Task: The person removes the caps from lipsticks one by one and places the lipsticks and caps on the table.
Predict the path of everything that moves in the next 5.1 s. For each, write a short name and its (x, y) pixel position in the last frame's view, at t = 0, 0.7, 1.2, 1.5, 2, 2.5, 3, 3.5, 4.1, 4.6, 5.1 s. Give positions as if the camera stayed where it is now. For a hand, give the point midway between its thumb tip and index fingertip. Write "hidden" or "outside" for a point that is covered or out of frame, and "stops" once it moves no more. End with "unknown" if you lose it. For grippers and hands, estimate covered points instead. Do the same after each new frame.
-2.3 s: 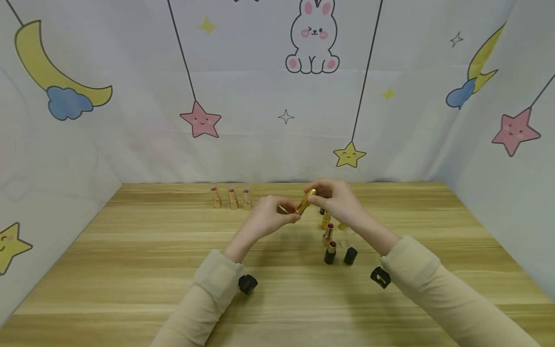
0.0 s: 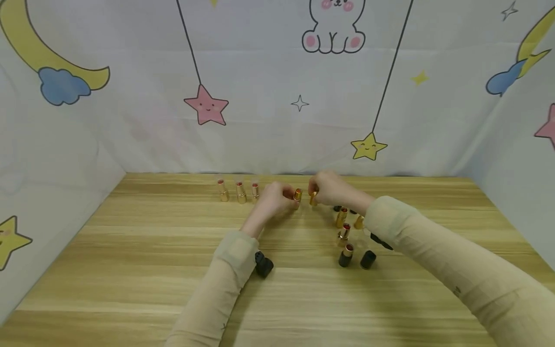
left hand: (293, 201) (294, 204) (293, 206) (293, 207) (294, 207) (291, 208) (280, 210) (265, 213) (252, 207) (249, 201) (254, 198)
right hand: (308, 197) (307, 203) (304, 205) (304, 205) (308, 201) (307, 195) (299, 186) (281, 184) (257, 181) (248, 182) (250, 181)

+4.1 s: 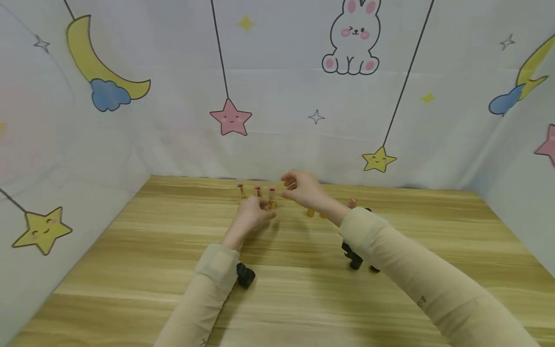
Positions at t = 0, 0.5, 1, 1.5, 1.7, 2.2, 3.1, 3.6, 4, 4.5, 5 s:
red lipstick in metallic tube: (272, 198) (272, 198) (270, 198) (271, 198) (271, 198) (272, 199) (279, 205) (281, 212) (291, 215) (306, 223) (311, 226)
clear lipstick cap: (272, 193) (272, 193) (273, 190) (274, 190) (274, 190) (275, 191) (283, 198) (285, 203) (296, 208) (313, 218) (319, 221)
left hand: (269, 209) (266, 205) (271, 202) (270, 204) (269, 206) (269, 206) (278, 210) (278, 216) (286, 219) (299, 230) (304, 232)
right hand: (276, 185) (267, 186) (268, 185) (267, 189) (267, 190) (269, 189) (277, 191) (279, 198) (292, 201) (312, 213) (318, 214)

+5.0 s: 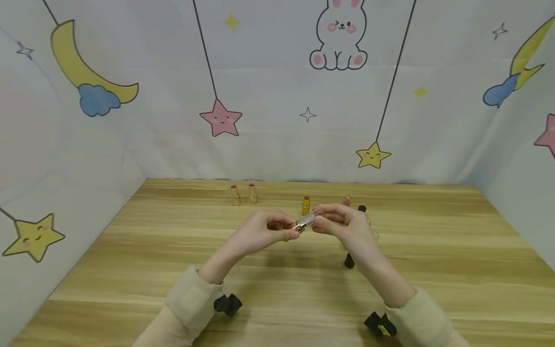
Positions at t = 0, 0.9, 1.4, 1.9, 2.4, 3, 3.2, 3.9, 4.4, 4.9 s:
red lipstick in metallic tube: (302, 226) (300, 225) (295, 222) (296, 217) (306, 212) (306, 215) (306, 217) stops
clear lipstick cap: (309, 221) (312, 216) (327, 205) (331, 207) (331, 210) (327, 213) (326, 213) (321, 220) stops
left hand: (294, 232) (291, 232) (288, 231) (294, 224) (303, 220) stops
right hand: (308, 213) (313, 209) (324, 199) (324, 205) (319, 214) (317, 216) (317, 217) (317, 219) (315, 217) (309, 213)

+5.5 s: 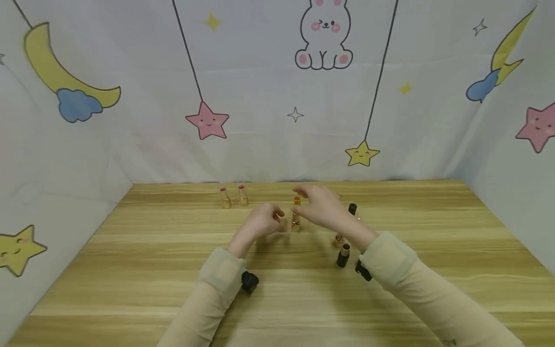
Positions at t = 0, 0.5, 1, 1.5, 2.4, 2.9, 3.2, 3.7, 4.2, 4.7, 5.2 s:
red lipstick in metallic tube: (243, 195) (243, 195) (243, 195) (243, 195) (240, 198) (242, 200) (242, 200) (243, 200) (245, 201) (247, 204) (249, 206)
left hand: (281, 221) (264, 223) (243, 213) (236, 205) (239, 202) (243, 205) (243, 206) (244, 207) (246, 209) (245, 211) (246, 215)
right hand: (287, 197) (267, 201) (253, 199) (240, 189) (236, 182) (238, 187) (239, 188) (239, 187) (240, 188) (241, 187) (244, 185)

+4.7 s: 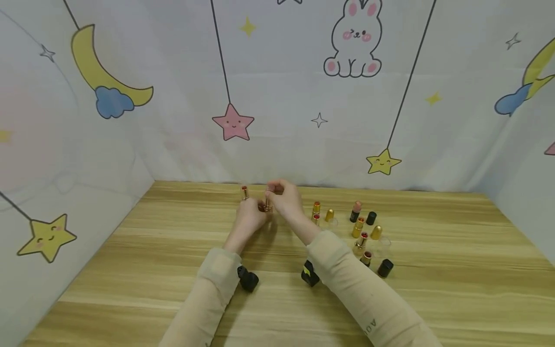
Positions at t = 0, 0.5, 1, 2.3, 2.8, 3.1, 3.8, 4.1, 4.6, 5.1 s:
red lipstick in metallic tube: (267, 205) (269, 208) (272, 212) (286, 229) (291, 231) (299, 234) (314, 238) stops
clear lipstick cap: (270, 194) (275, 193) (282, 188) (312, 212) (323, 224) (328, 228) (335, 237) (337, 240) stops
left hand: (265, 212) (266, 216) (268, 220) (281, 237) (288, 240) (295, 241) (308, 245) stops
right hand: (263, 188) (266, 186) (271, 184) (299, 209) (313, 223) (318, 230) (326, 240) stops

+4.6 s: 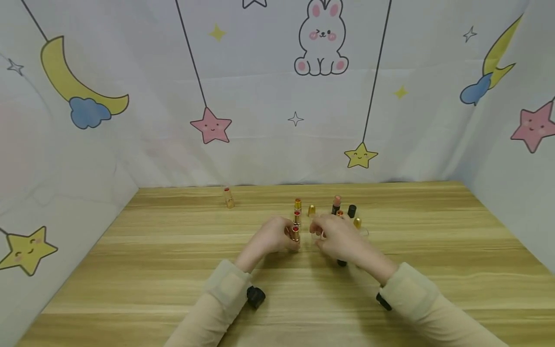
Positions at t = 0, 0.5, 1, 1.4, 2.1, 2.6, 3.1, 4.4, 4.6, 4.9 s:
left hand: (292, 243) (291, 244) (285, 241) (272, 241) (234, 231) (209, 222) (207, 211) (225, 200) stops
right hand: (308, 237) (306, 233) (290, 213) (256, 214) (232, 216) (227, 208) (227, 199) (217, 183) stops

